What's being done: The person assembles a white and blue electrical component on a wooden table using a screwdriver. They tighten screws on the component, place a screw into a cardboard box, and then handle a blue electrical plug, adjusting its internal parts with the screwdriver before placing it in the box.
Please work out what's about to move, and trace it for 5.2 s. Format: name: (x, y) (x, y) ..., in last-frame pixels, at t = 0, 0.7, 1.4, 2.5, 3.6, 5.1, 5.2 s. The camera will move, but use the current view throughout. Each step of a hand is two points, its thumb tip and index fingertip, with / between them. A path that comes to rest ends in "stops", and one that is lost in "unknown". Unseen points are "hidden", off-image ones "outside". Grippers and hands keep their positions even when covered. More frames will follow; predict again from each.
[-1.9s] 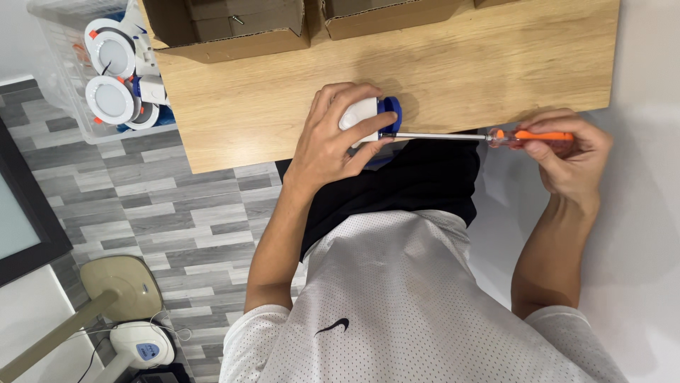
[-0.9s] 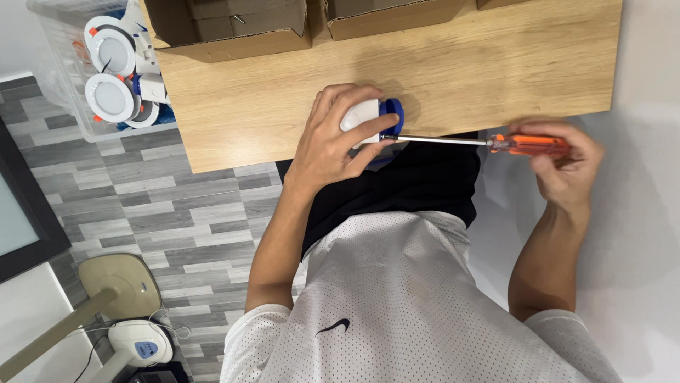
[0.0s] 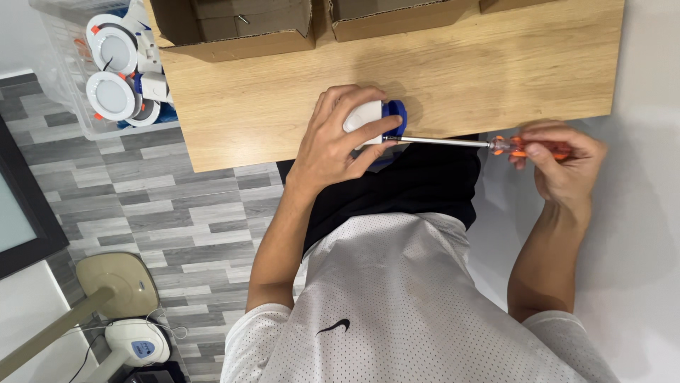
orange-handled screwdriver: (490, 145) (490, 146) (492, 145) (497, 140) (498, 138) (506, 134) (510, 131)
left hand: (395, 140)/(398, 121) (394, 139)/(399, 121) (395, 138)/(398, 120) (396, 140)/(399, 119) (385, 131)/(399, 120) (387, 144)/(369, 78) (394, 141)/(371, 91)
right hand: (527, 146)/(526, 138) (527, 146)/(525, 138) (532, 136)/(528, 131) (523, 155)/(547, 140) (528, 151)/(548, 144) (558, 149)/(568, 133) (568, 141)/(574, 128)

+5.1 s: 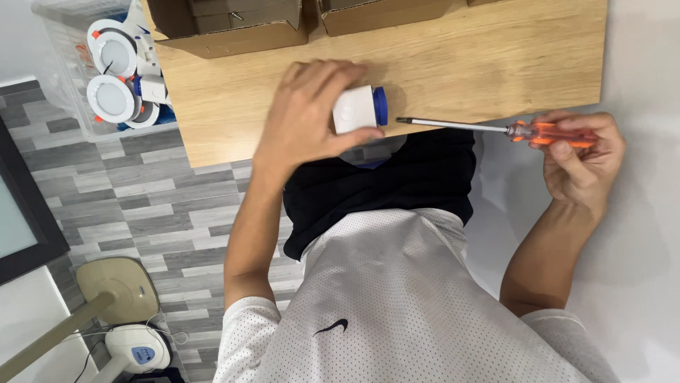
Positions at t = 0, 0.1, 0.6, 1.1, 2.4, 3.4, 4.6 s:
orange-handled screwdriver: (504, 130) (507, 127) (502, 134) (494, 137) stops
white socket housing: (355, 110) (359, 112) (363, 118) stops
blue socket with flip lid: (380, 106) (382, 107) (387, 112) (388, 114) stops
left hand: (383, 138)/(365, 73) (390, 136)/(367, 87) (390, 137)/(382, 114) (389, 141)/(386, 121) (388, 141)/(393, 121) stops
right hand: (556, 144)/(566, 128) (566, 135)/(571, 123) (562, 138)/(569, 128) (550, 140)/(556, 132) (521, 165)/(541, 139) (531, 131)/(524, 132) (527, 161)/(545, 140)

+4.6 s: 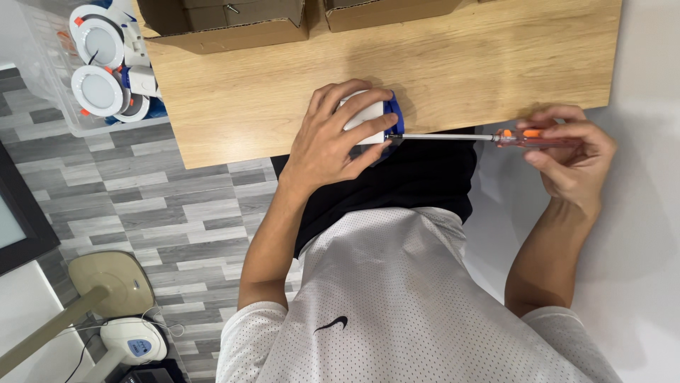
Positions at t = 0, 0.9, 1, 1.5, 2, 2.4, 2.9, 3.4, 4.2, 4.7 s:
orange-handled screwdriver: (492, 137) (488, 142) (489, 142) (493, 135) (493, 140) (490, 139) (494, 133) (496, 133) (512, 137) (512, 105)
white socket housing: (364, 118) (364, 117) (364, 117) (365, 118) (366, 119) (366, 119) (367, 120) (370, 121) (374, 129) (364, 124)
small metal screw: (389, 136) (388, 137) (387, 137) (388, 136) (388, 136) (387, 135) (388, 132) (387, 126) (397, 120) outside
left hand: (391, 140)/(394, 120) (392, 139)/(393, 119) (391, 139)/(393, 119) (386, 137)/(392, 121) (388, 138)/(392, 121) (387, 137)/(392, 121) (391, 137)/(395, 122) (390, 138)/(394, 124) (403, 135)/(400, 131) outside/(215, 13)
right hand: (528, 159)/(547, 137) (538, 118)/(517, 128) (536, 125)/(526, 126) (528, 152)/(546, 131) (533, 146)/(544, 135) (547, 120)/(530, 136) (540, 153)/(544, 120) (531, 146)/(546, 137) (549, 155)/(564, 149) (544, 124)/(563, 121)

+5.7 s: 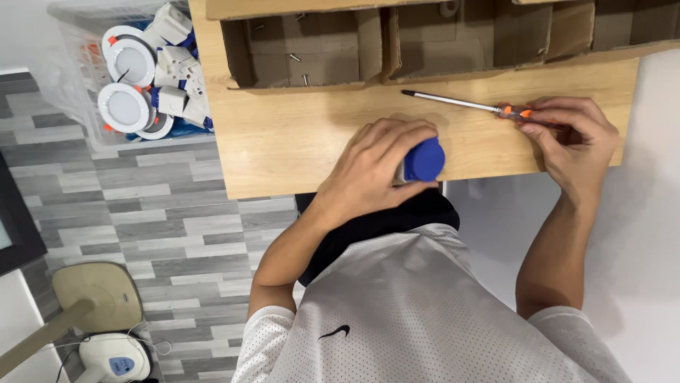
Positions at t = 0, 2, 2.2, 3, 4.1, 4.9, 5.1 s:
orange-handled screwdriver: (495, 110) (516, 114) (516, 114) (506, 114) (607, 32) outside (591, 35)
white socket housing: (402, 168) (413, 150) stops
right hand: (519, 120)/(533, 117) outside (660, 74)/(668, 63) (491, 113)/(486, 99) (600, 15)/(555, 18) outside (537, 38)/outside

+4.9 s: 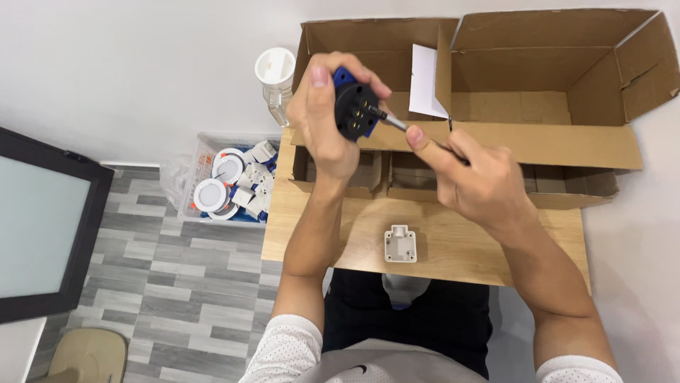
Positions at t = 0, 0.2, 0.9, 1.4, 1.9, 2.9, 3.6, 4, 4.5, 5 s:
orange-handled screwdriver: (441, 148) (433, 159) (447, 185) (441, 183) (438, 171) (442, 178) (431, 165) (444, 148) (533, 125) (557, 126)
blue socket with flip lid: (356, 106) (358, 108) (339, 137) (355, 141) (359, 131) (352, 127) (360, 115) (359, 107) (360, 100) (435, 99)
left hand: (320, 73)/(366, 78) (323, 69)/(372, 80) (299, 93)/(351, 108) (318, 99)/(367, 113) (317, 100)/(366, 100) (306, 89)/(361, 98) (321, 86)/(367, 86) (324, 78)/(362, 76) (375, 100)/(359, 65) (467, 146)/(454, 41)
right hand: (449, 144)/(413, 134) (430, 164)/(411, 142) (453, 178)/(423, 175) (469, 175)/(414, 171) (456, 165)/(412, 163) (472, 174)/(417, 169) (452, 161)/(412, 155) (446, 145)/(421, 135) (529, 120)/(522, 95) (536, 117)/(535, 92)

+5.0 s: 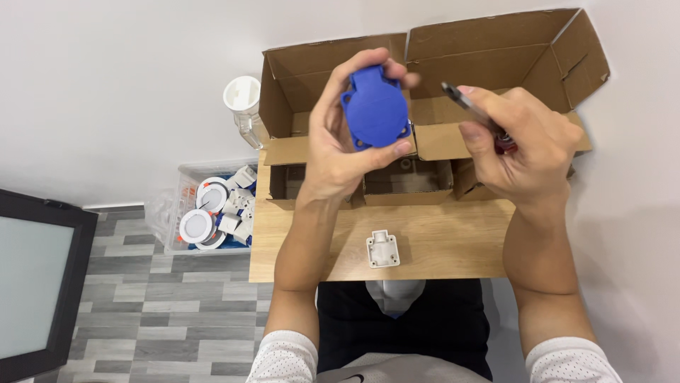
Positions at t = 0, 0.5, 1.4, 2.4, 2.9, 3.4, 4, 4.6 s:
orange-handled screwdriver: (487, 120) (484, 140) (512, 123) (477, 151) (459, 183) (464, 178) (506, 138) (513, 154)
blue socket with flip lid: (375, 109) (414, 119) (412, 141) (403, 138) (407, 146) (411, 140) (413, 131) (419, 122)
left hand: (410, 147)/(383, 57) (405, 142)/(432, 76) (385, 103)/(446, 102) (377, 95)/(436, 89) (387, 125)/(427, 85) (405, 147)/(419, 91) (434, 151)/(415, 100) (437, 166)/(422, 82)
right hand: (471, 115)/(467, 93) (413, 163)/(450, 98) (472, 156)/(444, 113) (433, 174)/(433, 124) (406, 175)/(423, 136) (418, 173)/(431, 134) (452, 140)/(456, 95) (453, 123)/(457, 120)

